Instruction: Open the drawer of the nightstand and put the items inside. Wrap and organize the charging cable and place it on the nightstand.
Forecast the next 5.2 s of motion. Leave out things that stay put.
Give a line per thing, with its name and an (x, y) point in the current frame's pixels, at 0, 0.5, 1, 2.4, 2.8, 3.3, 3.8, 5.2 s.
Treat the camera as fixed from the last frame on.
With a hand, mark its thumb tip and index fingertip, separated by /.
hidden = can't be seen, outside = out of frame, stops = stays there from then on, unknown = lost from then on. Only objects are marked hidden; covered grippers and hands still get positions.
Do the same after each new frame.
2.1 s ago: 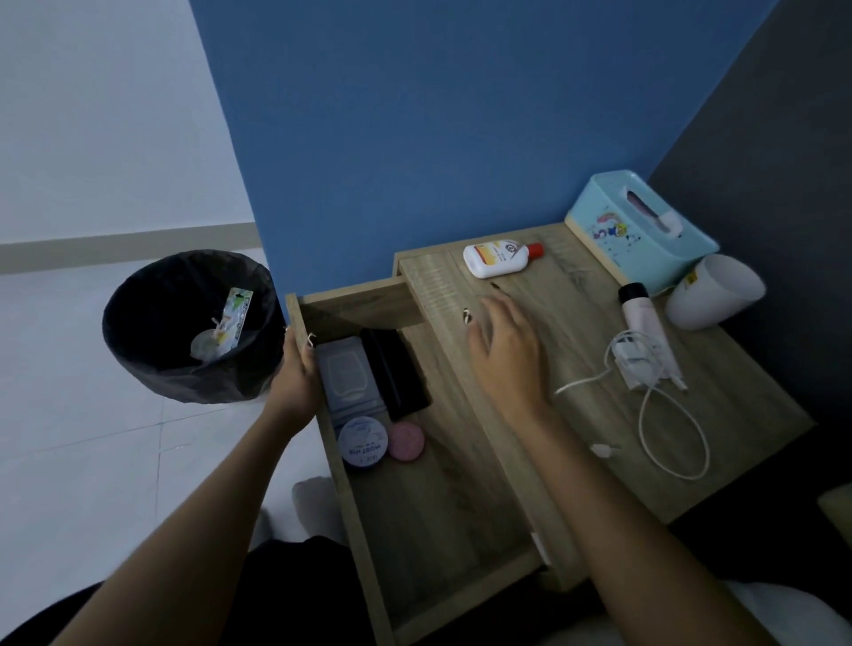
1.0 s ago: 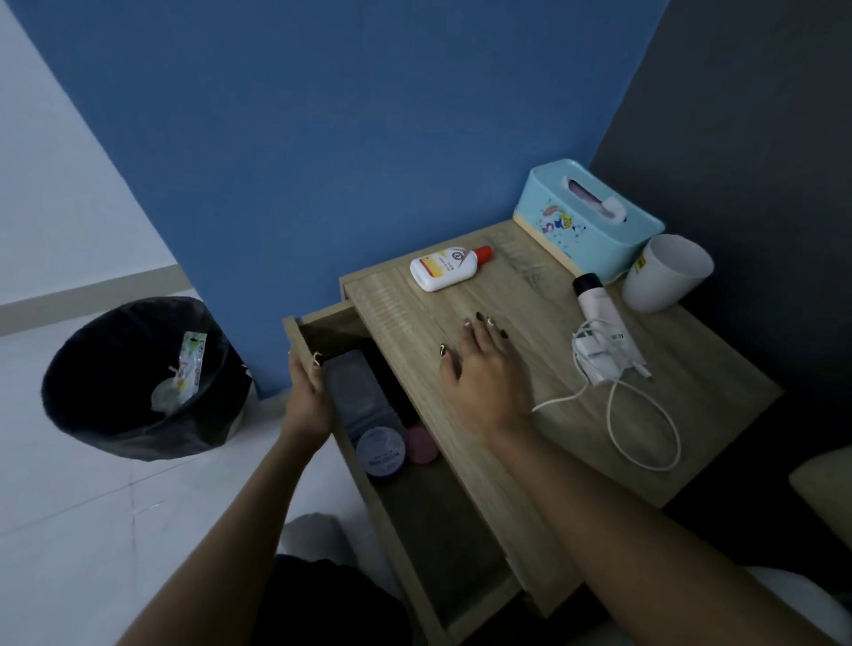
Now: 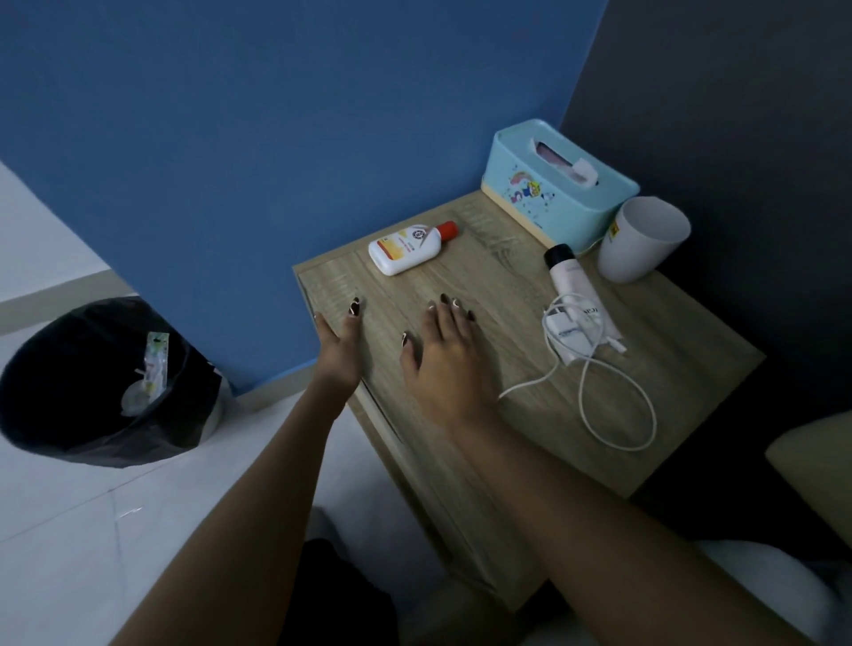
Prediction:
wooden nightstand drawer: (386, 440) (371, 421) (371, 421) hidden hidden hidden hidden hidden
white charging cable: (590, 373) (590, 373) (570, 380) outside hidden hidden hidden hidden
left hand: (352, 305)/(326, 303) (368, 305)/(343, 307) (352, 330)/(327, 311) unknown
right hand: (413, 340)/(434, 309) (407, 352)/(427, 342) (535, 323)/(522, 300) unknown

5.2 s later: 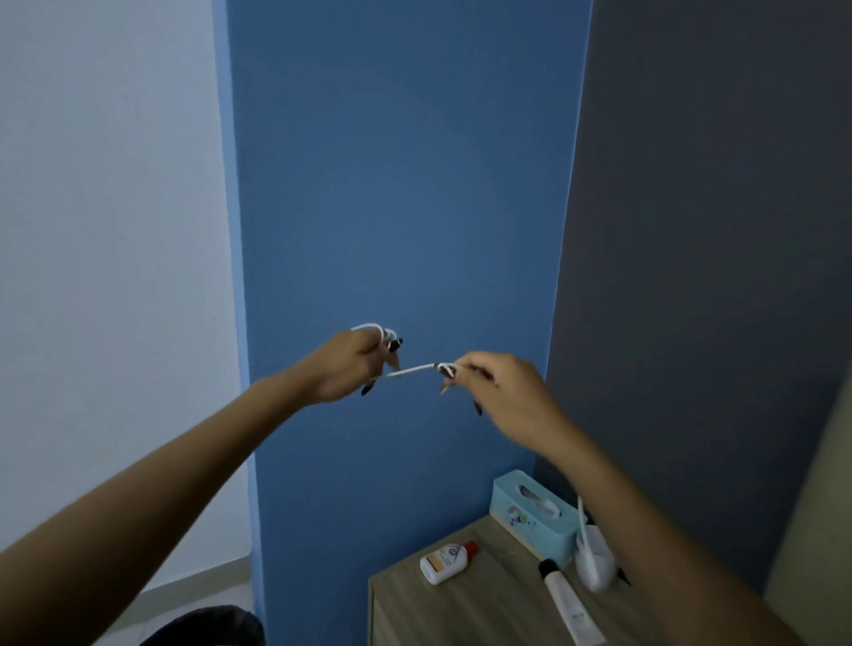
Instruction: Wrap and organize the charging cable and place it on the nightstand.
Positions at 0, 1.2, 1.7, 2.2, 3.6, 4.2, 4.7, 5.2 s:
white charging cable: (406, 366) (432, 385) (460, 383) (456, 391) (451, 373) (471, 382) (449, 383) (448, 389)
left hand: (384, 345)/(382, 365) (435, 380)/(424, 408) (464, 361)/(439, 394) (444, 341)/(445, 376) (435, 332)/(437, 361) (460, 339)/(462, 370) (440, 339)/(444, 370) (436, 350)/(440, 380)
right hand: (452, 363)/(443, 384) (477, 396)/(478, 419) (470, 364)/(447, 362) (487, 384)/(464, 389) (462, 394)/(468, 385) (473, 379)/(490, 381) (484, 398)/(462, 390) (507, 395)/(489, 405)

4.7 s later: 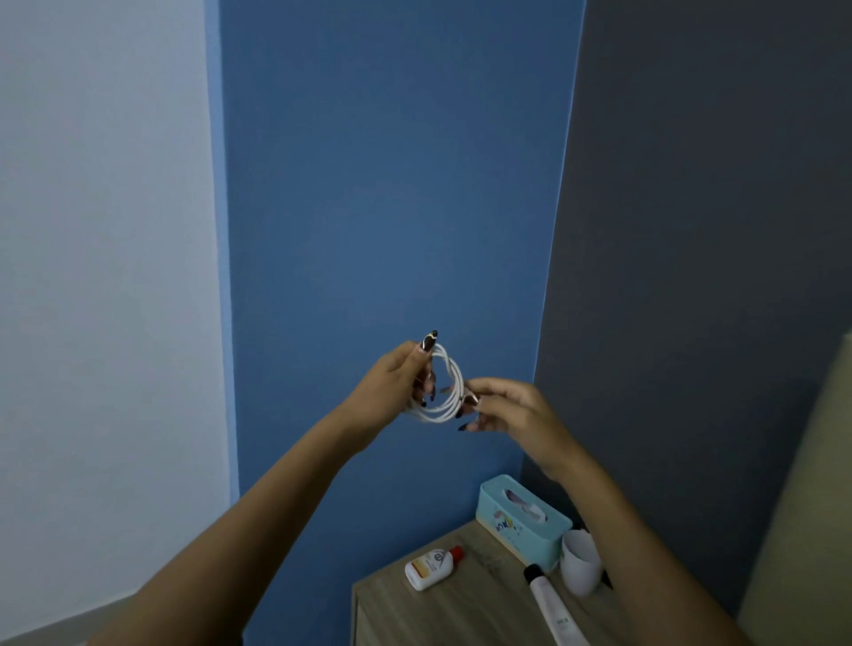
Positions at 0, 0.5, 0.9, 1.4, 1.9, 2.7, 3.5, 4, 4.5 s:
white charging cable: (437, 385) (435, 391) (445, 370) (453, 370) (453, 382) (489, 415) (535, 455) (559, 468) (620, 530)
left hand: (428, 341)/(432, 372) (424, 351)/(427, 381) (432, 336)/(433, 366) (442, 346)/(443, 362) (429, 378)/(439, 380) (461, 417)/(471, 417) (511, 456)/(520, 457) (534, 466)/(538, 468) (550, 586)/(512, 552)
right hand: (471, 400)/(450, 392) (495, 397)/(477, 408) (463, 389)/(456, 392) (471, 377)/(471, 365) (471, 386)/(476, 362) (467, 461)/(500, 398) (518, 483)/(557, 423) (541, 493)/(576, 444) (605, 549)/(642, 514)

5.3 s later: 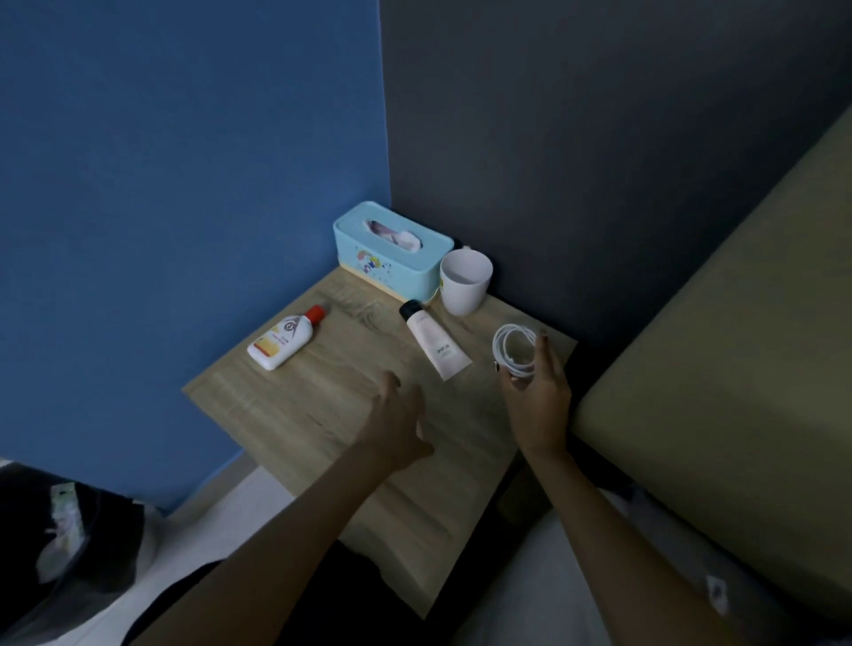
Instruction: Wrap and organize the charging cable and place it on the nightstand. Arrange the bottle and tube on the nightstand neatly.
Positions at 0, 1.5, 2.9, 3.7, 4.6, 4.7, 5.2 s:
white bottle with red cap: (284, 340) (284, 340) (284, 340) (297, 330) (303, 322) stops
pale pink tube with black cap: (435, 341) (435, 341) (435, 341) (418, 335) (391, 326) (390, 321) (380, 327)
left hand: (437, 449)/(422, 398) (498, 344)/(500, 311) (328, 407)/(311, 395) (315, 337)/(286, 310) (326, 336)/(290, 305) stops
right hand: (501, 367)/(542, 337) (512, 351)/(550, 341) (374, 428)/(383, 396) (406, 344)/(424, 333) (361, 329)/(362, 324) (364, 332)/(364, 326) (383, 344)/(354, 330)

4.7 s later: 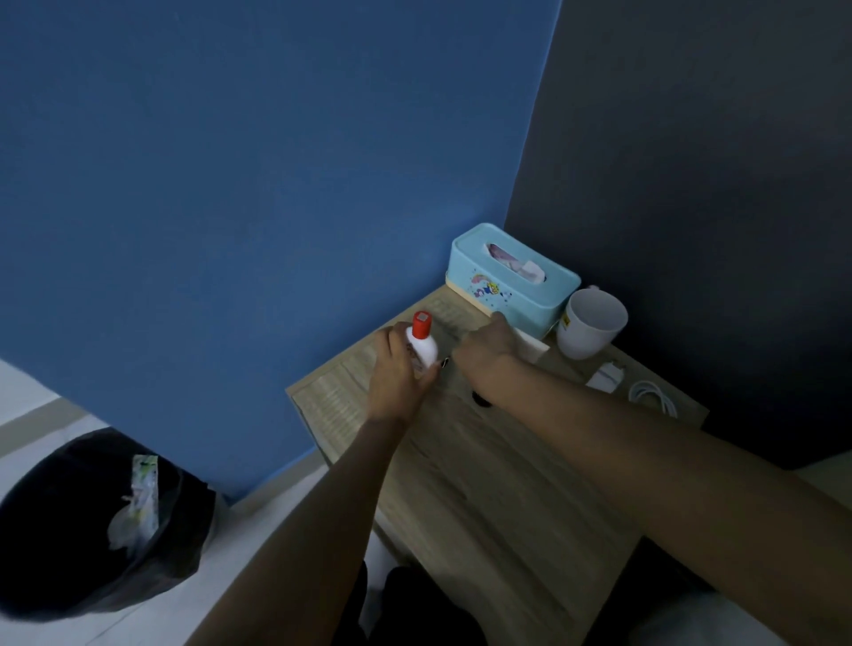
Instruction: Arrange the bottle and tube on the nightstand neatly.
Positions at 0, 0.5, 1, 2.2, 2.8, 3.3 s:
white bottle with red cap: (422, 345) (422, 343) (415, 352) (436, 291) stops
pale pink tube with black cap: (515, 360) (502, 364) (496, 370) (491, 295) stops
left hand: (442, 363)/(410, 325) (446, 362)/(412, 324) (443, 370)/(393, 325) (455, 315)/(422, 291) (457, 313)/(424, 290) (462, 314)/(409, 280)
right hand: (482, 366)/(480, 359) (500, 382)/(466, 360) (473, 435)/(497, 416) (480, 326)/(494, 326) (481, 326)/(496, 327) (469, 334)/(479, 351)

